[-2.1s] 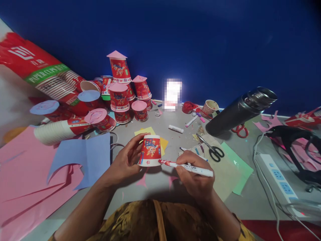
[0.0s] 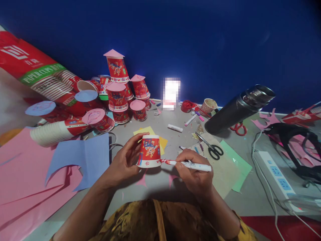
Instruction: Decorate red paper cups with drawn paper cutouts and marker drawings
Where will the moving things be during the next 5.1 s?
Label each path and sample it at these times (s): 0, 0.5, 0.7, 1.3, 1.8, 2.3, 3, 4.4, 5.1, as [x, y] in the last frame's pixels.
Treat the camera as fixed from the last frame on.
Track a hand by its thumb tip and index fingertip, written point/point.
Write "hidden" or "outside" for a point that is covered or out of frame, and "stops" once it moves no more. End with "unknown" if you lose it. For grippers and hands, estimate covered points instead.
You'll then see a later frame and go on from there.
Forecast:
red printed paper cup: [150, 151] [150, 151] [150, 152] [150, 152] [151, 152] [150, 152] [160, 152] [151, 149] [152, 150]
white marker with red tip: [186, 165] [187, 166] [185, 167] [186, 166] [187, 165] [193, 160] [178, 145] [177, 169] [179, 168]
left hand: [144, 167]/[144, 136] [146, 166]/[146, 136] [147, 166]/[146, 136] [147, 166]/[146, 136] [147, 167]/[145, 137] [144, 169]/[144, 137] [157, 174]/[154, 133] [151, 162]/[156, 136] [151, 162]/[157, 137]
right hand: [177, 162]/[177, 167] [178, 164]/[178, 168] [177, 165]/[176, 170] [176, 164]/[177, 169] [180, 163]/[180, 168] [185, 158]/[183, 158] [160, 174]/[173, 137] [168, 168]/[165, 167] [172, 166]/[169, 169]

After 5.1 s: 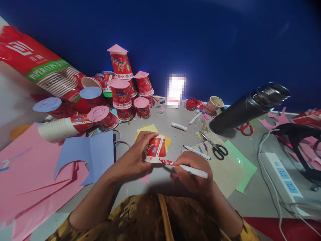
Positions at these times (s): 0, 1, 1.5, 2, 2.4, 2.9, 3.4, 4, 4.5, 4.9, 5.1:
white marker with red tip: [184, 168] [184, 168] [185, 167] [184, 168] [185, 167] [190, 163] [189, 166] [193, 164] [194, 164] [194, 165] [191, 167]
right hand: [176, 165]/[173, 168] [178, 164]/[176, 171] [178, 163]/[176, 169] [177, 163]/[175, 170] [179, 163]/[177, 171] [185, 159]/[183, 167] [182, 161]/[179, 168] [185, 160]/[183, 165] [187, 160]/[185, 164] [186, 161]/[185, 166] [185, 163]/[183, 168]

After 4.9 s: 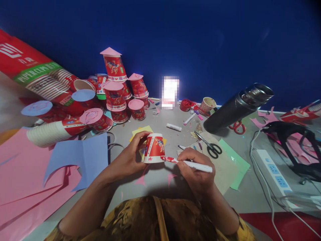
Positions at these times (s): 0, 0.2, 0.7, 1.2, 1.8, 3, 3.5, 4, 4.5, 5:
white marker with red tip: [188, 164] [185, 165] [189, 162] [187, 162] [187, 164] [189, 161] [190, 161] [193, 155] [193, 151] [174, 155]
left hand: [154, 163]/[152, 135] [154, 163]/[153, 136] [154, 163]/[152, 135] [154, 163]/[152, 135] [154, 164]/[153, 136] [152, 164]/[154, 137] [151, 165]/[154, 137] [152, 163]/[154, 136] [153, 160]/[146, 132] [156, 165]/[151, 131]
right hand: [180, 160]/[179, 165] [179, 162]/[177, 167] [182, 159]/[182, 165] [181, 158]/[180, 164] [179, 161]/[179, 167] [183, 158]/[183, 164] [183, 159]/[183, 163] [186, 153]/[184, 156] [183, 152]/[181, 145] [167, 159]/[164, 160]

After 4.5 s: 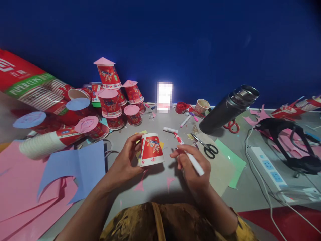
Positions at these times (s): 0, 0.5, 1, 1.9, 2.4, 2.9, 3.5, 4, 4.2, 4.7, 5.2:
red printed paper cup: [151, 149] [152, 153] [150, 150] [148, 153] stops
white marker with red tip: [189, 154] [171, 159] [185, 157] [173, 170] [172, 171] [172, 170] [174, 168] [171, 171] [176, 168] stops
left hand: [151, 166]/[143, 138] [154, 170]/[148, 136] [148, 162]/[148, 137] [144, 166]/[149, 140] [142, 167]/[148, 140] [143, 168]/[150, 140] stops
right hand: [180, 156]/[176, 149] [164, 163]/[161, 164] [183, 159]/[174, 150] [165, 169]/[163, 172] [164, 169]/[162, 172] [164, 169]/[163, 173] [167, 166]/[165, 170] [163, 169]/[162, 173] [169, 166]/[168, 171] stops

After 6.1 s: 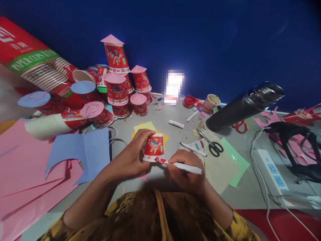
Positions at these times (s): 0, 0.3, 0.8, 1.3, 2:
white marker with red tip: [178, 165] [184, 162] [185, 161] [181, 163] [196, 148]
left hand: [149, 160]/[157, 134] [148, 158]/[157, 133] [148, 159]/[157, 133] [148, 159]/[157, 133] [152, 157]/[150, 128]
right hand: [170, 162]/[169, 168] [176, 158]/[175, 166] [176, 157]/[176, 165] [175, 159]/[173, 166] [196, 141]/[193, 146]

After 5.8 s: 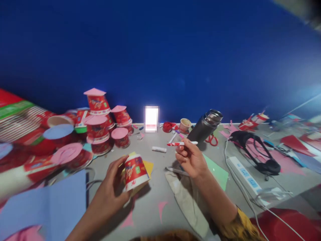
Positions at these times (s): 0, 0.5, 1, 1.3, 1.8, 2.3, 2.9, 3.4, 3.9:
white marker with red tip: [182, 143] [168, 179] [163, 182] [167, 186] [165, 192] [164, 193] [167, 189] [166, 190] [164, 193]
left hand: [134, 184]/[127, 159] [138, 193]/[130, 159] [140, 193]/[134, 158] [139, 184]/[132, 158] [137, 187]/[134, 159] [137, 188]/[134, 159] stops
right hand: [183, 140]/[185, 146] [157, 189]/[157, 186] [158, 188]/[154, 186] [163, 187]/[157, 185] [157, 190]/[155, 195] [156, 192]/[155, 196] [160, 186]/[159, 193] [159, 186]/[158, 194] [158, 189]/[156, 197]

